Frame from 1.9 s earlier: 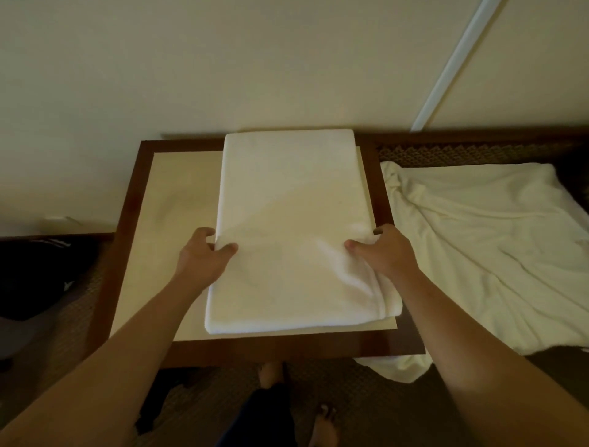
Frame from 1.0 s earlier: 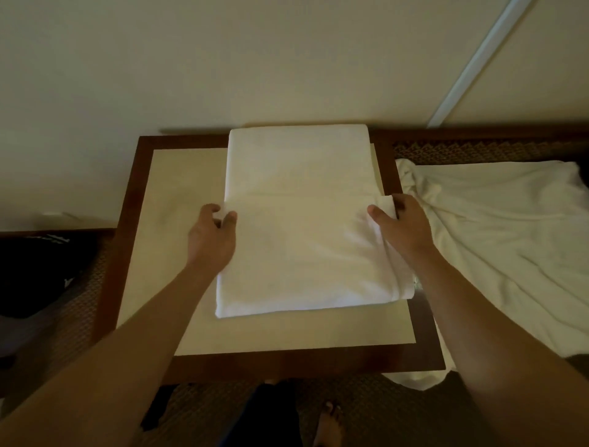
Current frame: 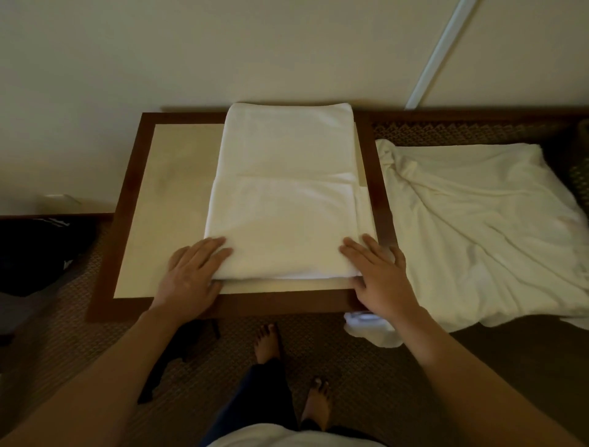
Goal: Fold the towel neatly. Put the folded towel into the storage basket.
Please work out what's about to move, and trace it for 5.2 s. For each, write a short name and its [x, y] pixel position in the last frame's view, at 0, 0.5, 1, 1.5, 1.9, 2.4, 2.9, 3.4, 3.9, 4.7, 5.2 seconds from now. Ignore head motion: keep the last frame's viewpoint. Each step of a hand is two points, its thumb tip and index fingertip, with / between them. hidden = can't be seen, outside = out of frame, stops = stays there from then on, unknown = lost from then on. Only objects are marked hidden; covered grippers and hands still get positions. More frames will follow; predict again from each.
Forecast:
white towel with gold hotel lettering: [290, 194] [291, 255] [281, 224] [273, 208] [254, 211] [245, 216] [264, 218] [474, 259] outside outside outside
left hand: [219, 282]/[226, 253] [187, 276]/[192, 264] [186, 170]/[183, 169] [256, 224]/[255, 200] [216, 187]/[206, 165] [224, 215]/[193, 203] [247, 221]/[227, 208] [436, 244]/[418, 215] outside outside outside
right hand: [350, 280]/[341, 248] [380, 268]/[379, 258] [353, 152]/[356, 157] [308, 177]/[314, 162] [293, 203]/[316, 203] [279, 218]/[311, 219] [286, 230]/[293, 226] [483, 277]/[502, 272] outside outside outside

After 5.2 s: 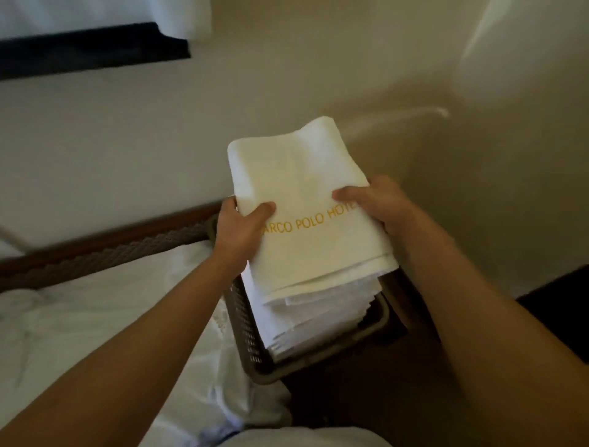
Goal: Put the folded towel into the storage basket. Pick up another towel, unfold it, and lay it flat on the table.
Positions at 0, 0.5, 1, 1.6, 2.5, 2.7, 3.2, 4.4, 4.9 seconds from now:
white towel with gold hotel lettering: [306, 207] [315, 227] [321, 239] hidden hidden hidden hidden hidden hidden
white towel: [97, 332] [97, 332] [97, 332] [97, 332] [97, 332] [97, 332] [35, 320] hidden hidden
left hand: [271, 205]/[251, 200] [274, 254]/[247, 257] [278, 263]/[253, 262] [112, 405]/[116, 389] [85, 318]/[91, 301] [99, 304]/[102, 285] [86, 313]/[89, 313] outside unknown
right hand: [338, 199]/[342, 196] [331, 232]/[330, 232] [347, 241]/[347, 249] [190, 356]/[205, 303] [130, 306]/[131, 294] [147, 290]/[142, 271] [151, 297]/[147, 290] outside unknown

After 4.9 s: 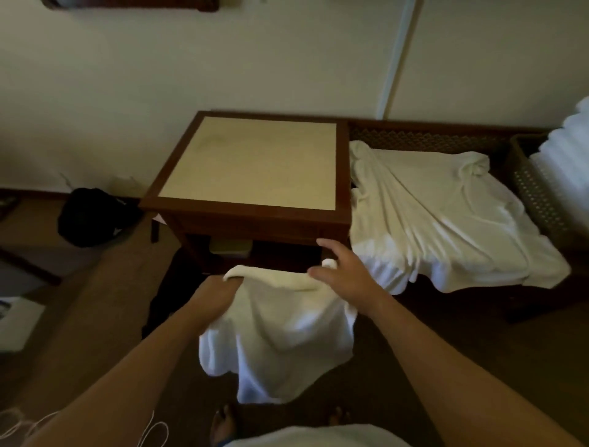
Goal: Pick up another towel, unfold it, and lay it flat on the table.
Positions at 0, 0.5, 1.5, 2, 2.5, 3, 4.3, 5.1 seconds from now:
white towel: [278, 330] [233, 311] [266, 337] [245, 308] [239, 326] [258, 351] [246, 346] [270, 305]
left hand: [240, 275]/[246, 287] [227, 325]/[229, 319] [235, 278]/[233, 287] [214, 286]/[216, 295] [253, 292]/[256, 285] [256, 283]/[252, 274] [265, 268]/[267, 274] [270, 264]/[275, 272]
right hand: [308, 269]/[314, 243] [261, 228]/[249, 219] [267, 284]/[288, 235] [270, 259]/[261, 255] [266, 280]/[263, 285] [274, 295]/[291, 280] [267, 272]/[267, 263] [281, 222]/[273, 215]

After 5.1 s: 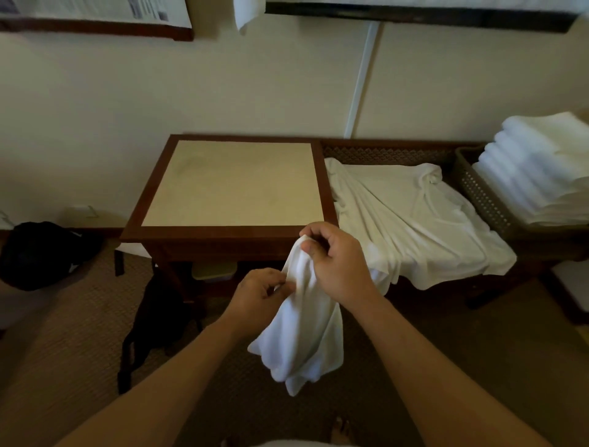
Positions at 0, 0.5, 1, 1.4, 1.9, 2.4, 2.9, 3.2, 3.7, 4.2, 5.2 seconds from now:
white towel: [302, 323] [299, 292] [279, 292] [254, 291] [225, 293] [270, 286] [294, 237] [278, 200] [275, 182] [273, 178] [254, 164]
left hand: [290, 283]/[295, 290] [265, 295]/[270, 299] [227, 284]/[229, 280] [182, 230]/[190, 224] [161, 245]/[170, 242] [199, 235]/[205, 241] [251, 193]/[238, 204] [250, 150]/[241, 158] [261, 128]/[255, 133] [252, 132]/[249, 136] [216, 120]/[216, 125]
right hand: [306, 242]/[300, 236] [322, 199]/[318, 192] [313, 206]/[310, 197] [359, 217]/[358, 215] [318, 262]/[314, 256] [356, 220]/[351, 215] [371, 192]/[366, 191] [346, 150]/[342, 152] [333, 136]/[331, 140] [323, 132]/[329, 126] [252, 141]/[258, 133]

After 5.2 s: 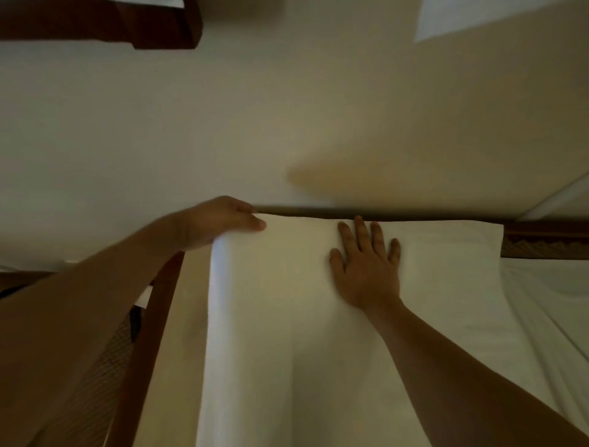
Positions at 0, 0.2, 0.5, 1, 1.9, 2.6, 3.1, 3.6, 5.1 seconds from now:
white towel: [350, 336] [339, 336] [338, 338] [334, 338] [345, 405] outside [309, 429] [327, 419] [359, 445]
left hand: [266, 230]/[265, 230] [230, 253]/[227, 254] [230, 265]/[224, 257] [213, 225]/[207, 230] [183, 420]/[160, 390] outside outside outside outside
right hand: [336, 248]/[346, 220] [337, 248]/[348, 220] [336, 248]/[348, 220] [336, 249]/[347, 222] [300, 420]/[301, 371] outside outside outside outside

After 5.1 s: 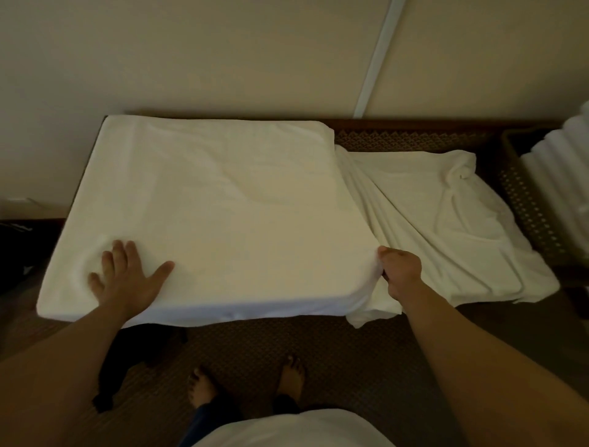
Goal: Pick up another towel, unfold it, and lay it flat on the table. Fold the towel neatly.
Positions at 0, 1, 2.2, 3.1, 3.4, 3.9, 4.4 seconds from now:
white towel: [221, 212] [217, 217] [218, 217] [216, 211] [214, 212] [198, 207] [206, 208]
left hand: [170, 261]/[127, 244] [225, 263]/[215, 240] [250, 284]/[246, 287] [163, 275]/[148, 255] [185, 273]/[173, 247] [188, 267]/[189, 239] [210, 218]/[213, 197]
right hand: [378, 249]/[377, 255] [365, 285]/[363, 286] [375, 268]/[370, 281] [292, 258]/[300, 235] [256, 263]/[261, 238] [236, 256]/[254, 232] [228, 196]/[242, 176]

